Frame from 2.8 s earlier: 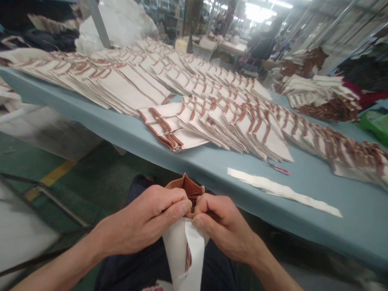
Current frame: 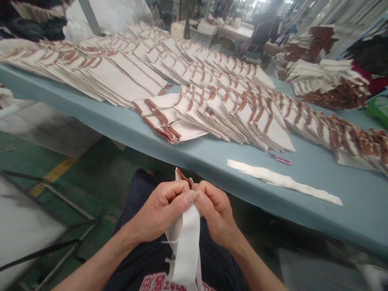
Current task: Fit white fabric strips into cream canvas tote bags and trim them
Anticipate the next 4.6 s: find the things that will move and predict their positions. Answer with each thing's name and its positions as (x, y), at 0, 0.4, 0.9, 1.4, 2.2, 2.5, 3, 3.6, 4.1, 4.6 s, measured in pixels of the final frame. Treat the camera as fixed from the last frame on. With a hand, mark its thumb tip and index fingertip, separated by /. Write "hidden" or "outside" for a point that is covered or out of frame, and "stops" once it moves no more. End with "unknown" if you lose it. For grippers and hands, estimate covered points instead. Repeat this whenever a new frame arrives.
cream canvas bag with brown lining: (179, 222) (185, 216) (178, 216) (172, 219) (179, 212) (190, 212) (208, 221) (188, 188) (172, 190) (172, 186)
white fabric strip: (188, 244) (187, 242) (180, 241) (175, 242) (180, 241) (195, 240) (218, 231) (199, 195) (195, 203) (191, 204)
left hand: (200, 192)/(176, 210) (195, 195)/(175, 212) (185, 196)/(168, 214) (174, 199)/(164, 213) (183, 188)/(161, 210) (199, 192)/(170, 204) (211, 194)/(183, 209) (198, 181)/(188, 202) (194, 189)/(178, 209) (187, 184)/(172, 206)
right hand: (197, 195)/(202, 212) (201, 186)/(202, 209) (186, 198)/(197, 214) (179, 197)/(193, 217) (200, 189)/(200, 204) (201, 180)/(206, 196) (207, 172)/(200, 177) (192, 191)/(193, 190) (176, 207)/(192, 208) (173, 219)/(183, 205)

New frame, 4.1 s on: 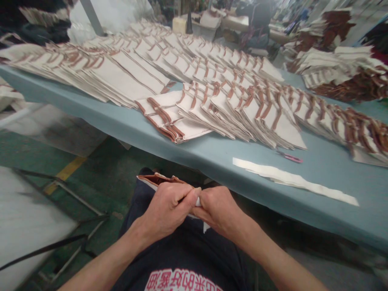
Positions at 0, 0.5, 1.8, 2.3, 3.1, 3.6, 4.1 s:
cream canvas bag with brown lining: (176, 190) (176, 186) (199, 220) (209, 238) (231, 220) (220, 214) (226, 212)
white fabric strip: (199, 203) (196, 204) hidden hidden (185, 266) hidden hidden
left hand: (198, 189)/(182, 209) (191, 185)/(176, 207) outside outside (192, 228)/(195, 232) (202, 206)/(202, 212) (210, 203)/(213, 212)
right hand: (180, 207)/(196, 208) (177, 220)/(188, 205) unknown

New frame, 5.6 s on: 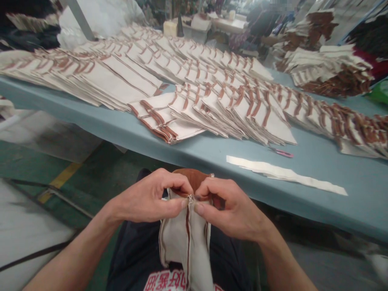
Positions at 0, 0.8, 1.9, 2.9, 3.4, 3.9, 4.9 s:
cream canvas bag with brown lining: (187, 226) (172, 226) (178, 225) (176, 228) (174, 229) (174, 227) (178, 227)
left hand: (183, 202)/(188, 207) (176, 197)/(172, 205) (185, 189)/(179, 203) (177, 201)/(180, 208) (173, 199)/(177, 208) (181, 200)/(173, 209) (173, 205)/(170, 220)
right hand: (194, 203)/(203, 209) (178, 200)/(190, 205) (189, 201)/(188, 199) (182, 197)/(190, 206) (183, 197)/(192, 207) (181, 199)/(193, 205) (186, 202)/(189, 211)

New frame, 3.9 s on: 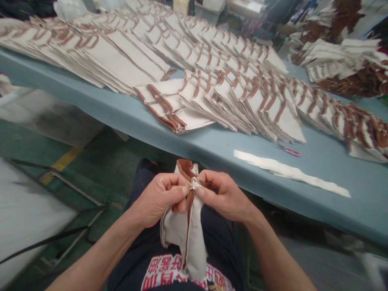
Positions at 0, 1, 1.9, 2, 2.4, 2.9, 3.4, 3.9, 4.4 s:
cream canvas bag with brown lining: (185, 217) (189, 217) (194, 218) (198, 218) (197, 218) (186, 216) (187, 215) (186, 214) (184, 218)
left hand: (192, 190)/(183, 199) (184, 195)/(181, 209) (188, 197)/(187, 213) (189, 198)/(188, 214) (189, 197)/(187, 214) (194, 189)/(189, 199) (188, 192)/(186, 205) (192, 191)/(190, 189) (196, 178)/(181, 191)
right hand: (193, 190)/(203, 196) (198, 193)/(200, 202) (201, 196)/(201, 198) (204, 198)/(206, 203) (206, 193)/(203, 202) (194, 183)/(202, 193) (199, 191)/(200, 201) (199, 188)/(200, 196) (190, 184)/(197, 190)

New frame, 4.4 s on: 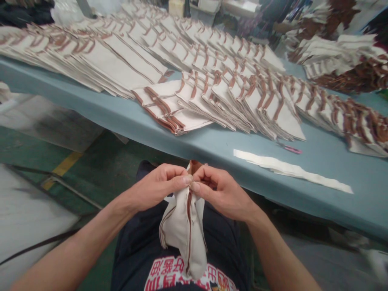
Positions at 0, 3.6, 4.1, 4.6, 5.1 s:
cream canvas bag with brown lining: (184, 220) (176, 204) (173, 214) (172, 212) (171, 209)
pink thread snips: (290, 149) (270, 167) (193, 208) (193, 209) (191, 206)
left hand: (196, 179)/(181, 193) (160, 187)/(164, 199) (162, 195)/(164, 204) (165, 196)/(164, 205) (168, 193)/(163, 205)
right hand: (189, 185)/(197, 191) (269, 178)/(276, 180) (191, 207)/(193, 218) (189, 207)/(190, 217) (189, 201)/(187, 212)

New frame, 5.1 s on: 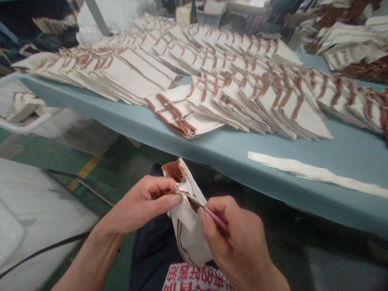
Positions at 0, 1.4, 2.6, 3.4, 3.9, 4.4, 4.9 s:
cream canvas bag with brown lining: (188, 214) (184, 226) (184, 227) (193, 230) (198, 226) (200, 227) (188, 226)
pink thread snips: (209, 213) (209, 209) (206, 216) (223, 217) (225, 215) (227, 220) (209, 222)
left hand: (185, 198)/(179, 210) (190, 202)/(188, 185) (188, 208)/(186, 206) (197, 207)/(195, 219) (201, 209)/(207, 217) (200, 205)/(188, 186) (183, 206)/(184, 221)
right hand: (206, 207)/(204, 218) (202, 203)/(203, 213) (202, 212)/(203, 220) (221, 214)/(224, 228) (218, 213)/(224, 224) (220, 218)/(218, 227) (213, 222)/(208, 230)

